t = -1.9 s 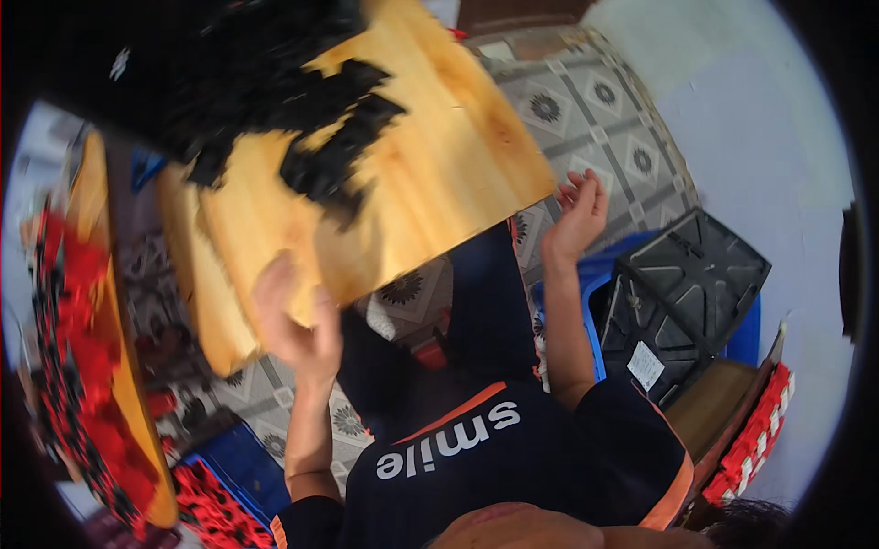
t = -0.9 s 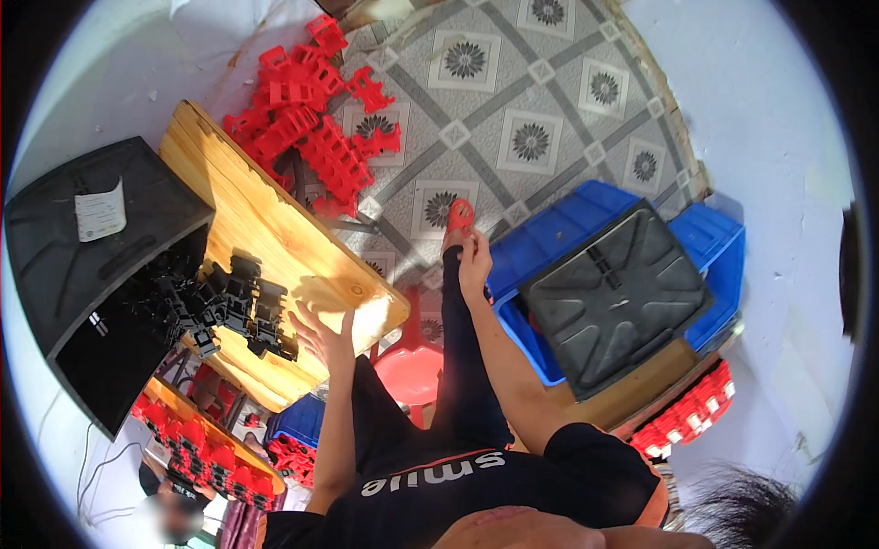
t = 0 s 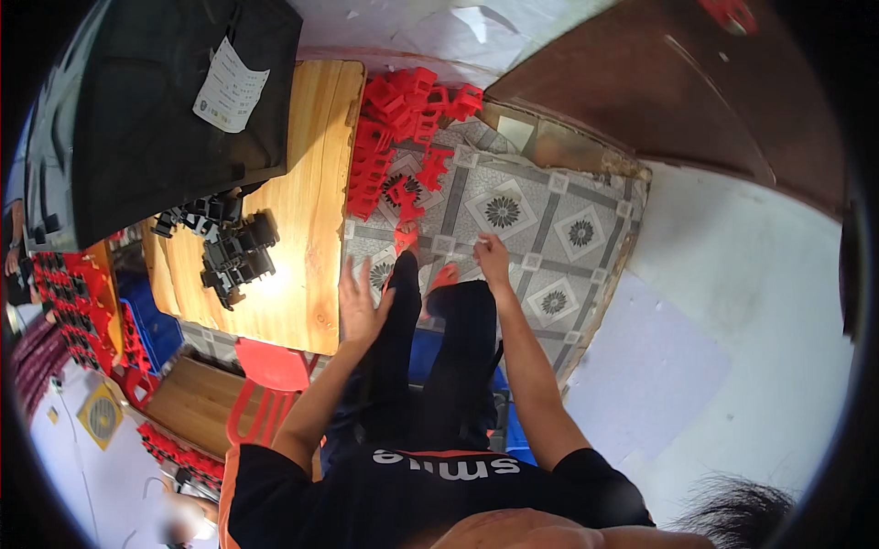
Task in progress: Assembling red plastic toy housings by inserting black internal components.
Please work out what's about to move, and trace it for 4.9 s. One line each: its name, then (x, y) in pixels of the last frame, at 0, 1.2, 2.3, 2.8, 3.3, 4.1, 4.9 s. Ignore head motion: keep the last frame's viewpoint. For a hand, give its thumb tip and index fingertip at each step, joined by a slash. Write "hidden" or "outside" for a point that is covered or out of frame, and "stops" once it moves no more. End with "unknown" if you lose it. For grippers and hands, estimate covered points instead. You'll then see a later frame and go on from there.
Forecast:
bunch of red plastic housings: (412, 99) (394, 101) (211, 282) (216, 238) stops
short stack of red housings: hidden hidden hidden hidden (375, 118) (440, 173) (227, 272)
left hand: (390, 290)/(366, 258) (397, 106)/(372, 101) (190, 326)/(171, 322) (175, 261)/(144, 280) (375, 134)/(341, 147) (440, 185)/(400, 164) (189, 278)/(188, 292)
right hand: (477, 243)/(478, 235) (423, 96)/(421, 97) (247, 249)/(230, 242) (271, 232)/(254, 220) (406, 124)/(417, 101) (449, 156)/(438, 145) (401, 203)/(388, 194)

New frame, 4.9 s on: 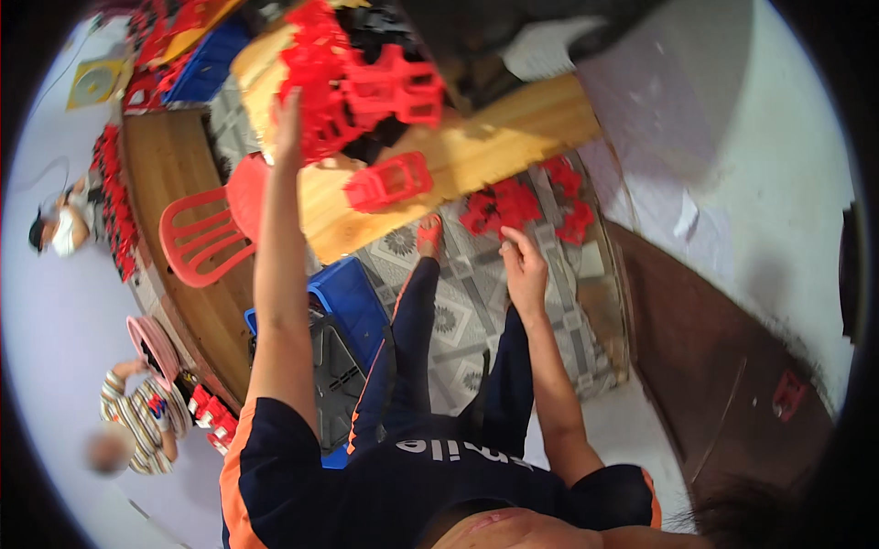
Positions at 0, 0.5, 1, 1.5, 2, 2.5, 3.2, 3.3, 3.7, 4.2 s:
short stack of red housings: (319, 117) (291, 147) stops
cluster of red plastic housings: (500, 207) (501, 207) (507, 247) (436, 298) (305, 36) (296, 37) hidden hidden hidden hidden
long stack of red housings: (487, 168) (487, 168) (487, 168) hidden hidden hidden (474, 167) (472, 170) (452, 168) (483, 225)
red plastic housing: (574, 221) (574, 221) (574, 221) (574, 221) (574, 221) (574, 221) (565, 224) (555, 217) (524, 181) (535, 249)
red plastic housing: (562, 176) (562, 176) (562, 176) (562, 176) (562, 176) (562, 176) (562, 176) (562, 176) (524, 166) (542, 221)
left hand: (291, 88)/(272, 93) (491, 240)/(463, 215) (491, 244)/(480, 235) (419, 307)/(363, 286) (247, 36)/(268, 34) (213, 26)/(222, 33) (475, 175)/(448, 145) (463, 163)/(419, 154) (439, 178)/(401, 170) (452, 230)/(432, 204)
right hand: (506, 245)/(506, 229) (514, 222)/(535, 203) (522, 248)/(535, 229) (470, 342)/(508, 256) (283, 54)/(369, 6) (370, 155)/(384, 121) (558, 237)/(569, 239) (554, 227)/(563, 221) (528, 183)/(533, 175) (529, 257)/(531, 247)

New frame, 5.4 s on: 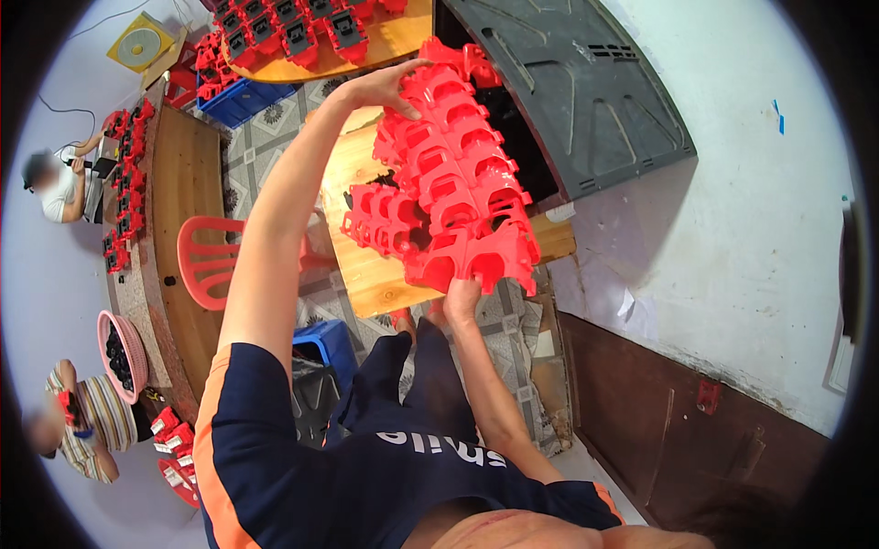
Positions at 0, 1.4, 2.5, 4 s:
long stack of red housings: (453, 154) (467, 136) stops
red plastic housing: (488, 236) (394, 146) hidden hidden
red plastic housing: hidden (405, 171) (294, 178) (311, 225)
left hand: (419, 118)/(433, 61) (374, 224)/(392, 187) (273, 177)/(317, 184) (299, 232)/(323, 221)
right hand: (454, 268)/(457, 256) (460, 261)/(471, 255) (401, 322)/(413, 331) (508, 369)/(519, 383)

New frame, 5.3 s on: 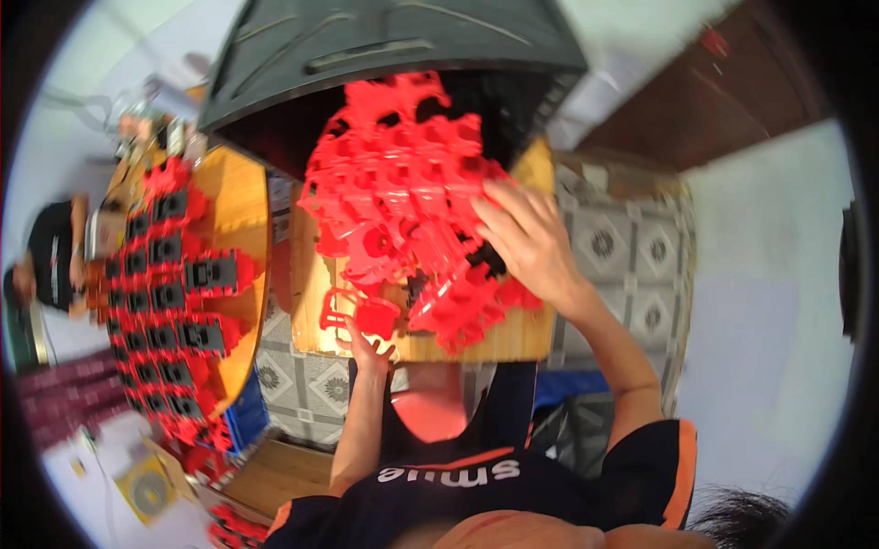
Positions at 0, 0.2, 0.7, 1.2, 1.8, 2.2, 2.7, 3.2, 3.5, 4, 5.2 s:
red plastic housing: (358, 316) (337, 299) stops
red plastic chair: (431, 405) (431, 405) (431, 405) (431, 405) (431, 405) (430, 421) outside hidden (760, 435) (694, 392) (705, 381)
black plastic crate: (577, 428) (577, 428) (577, 428) (577, 428) (577, 428) (577, 428) (577, 428) (577, 428) (577, 428) (577, 428) (697, 510)
left hand: (344, 318)/(339, 338) (337, 309)/(349, 313) (376, 335)/(342, 344) (648, 261)/(625, 244) (712, 308)/(710, 295) (689, 320)/(689, 313) (732, 365)/(728, 367) unknown
right hand: (485, 233)/(484, 200) (559, 392)/(565, 380) (542, 486)/(540, 483) (576, 456)/(572, 455) (476, 485)/(471, 479) (408, 464)/(399, 465) unknown

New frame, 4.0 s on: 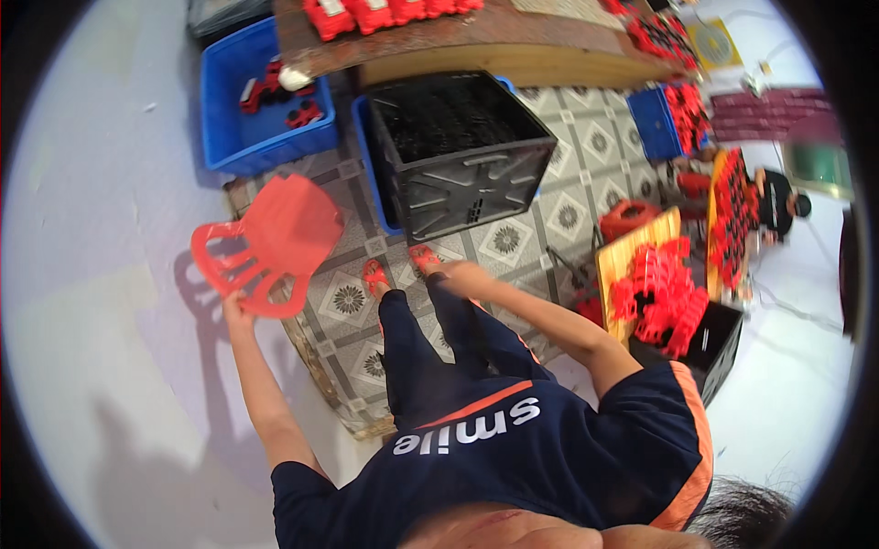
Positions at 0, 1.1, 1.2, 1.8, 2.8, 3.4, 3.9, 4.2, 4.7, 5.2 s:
red plastic chair: (275, 244) (252, 265) (252, 265) (252, 265) (252, 265) (252, 265) (252, 265) (252, 265) (252, 265) hidden
black plastic crate: (456, 154) (441, 130) (433, 133) (404, 195) (663, 441) stops
brown wooden door: (626, 487) (626, 487) (626, 487) (626, 487) (626, 487) (636, 548) (622, 509) (569, 492) (337, 478) (357, 511)
left hand: (237, 295)/(229, 280) (350, 203)/(336, 198) (357, 201)/(347, 197) (370, 258)/(363, 254) (509, 280)/(504, 270) (566, 203)/(565, 197) (589, 227)/(585, 220) (586, 197)/(582, 192) (598, 218)/(594, 213) (580, 200)/(576, 194)
right hand: (447, 289)/(438, 277) (541, 132)/(549, 136) (542, 133)/(548, 136) (509, 167)/(518, 162) (542, 357)/(539, 358) (576, 501)/(563, 503) (571, 514)/(576, 506) (540, 497)/(543, 486) (289, 462)/(296, 459) (332, 402)/(330, 391)

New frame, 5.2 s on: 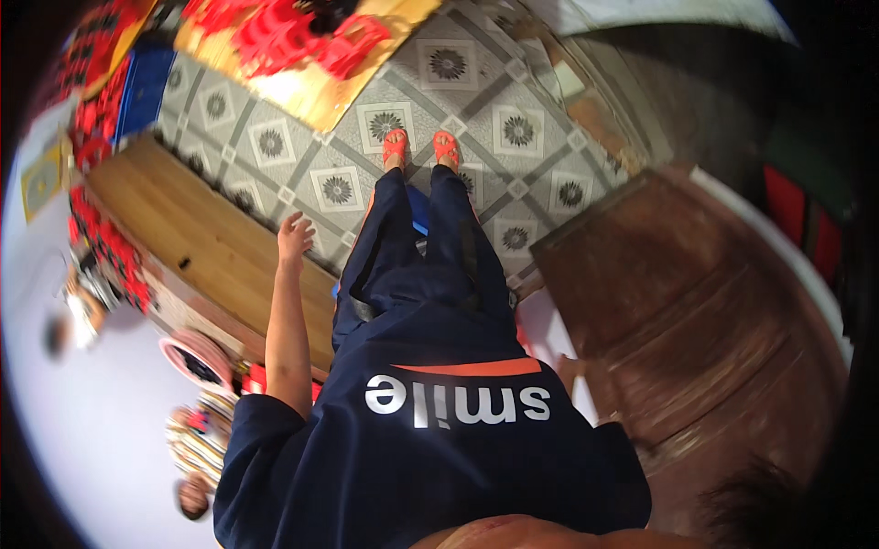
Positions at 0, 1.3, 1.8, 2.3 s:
brown wooden door: (680, 336) (646, 239) hidden hidden
left hand: (307, 220)/(303, 211) (335, 298)/(332, 294) (280, 262)/(279, 258) (273, 282)/(274, 281)
right hand: (582, 341)/(574, 339) (605, 99)/(604, 95) (280, 175)/(282, 169) (135, 142)/(139, 141)

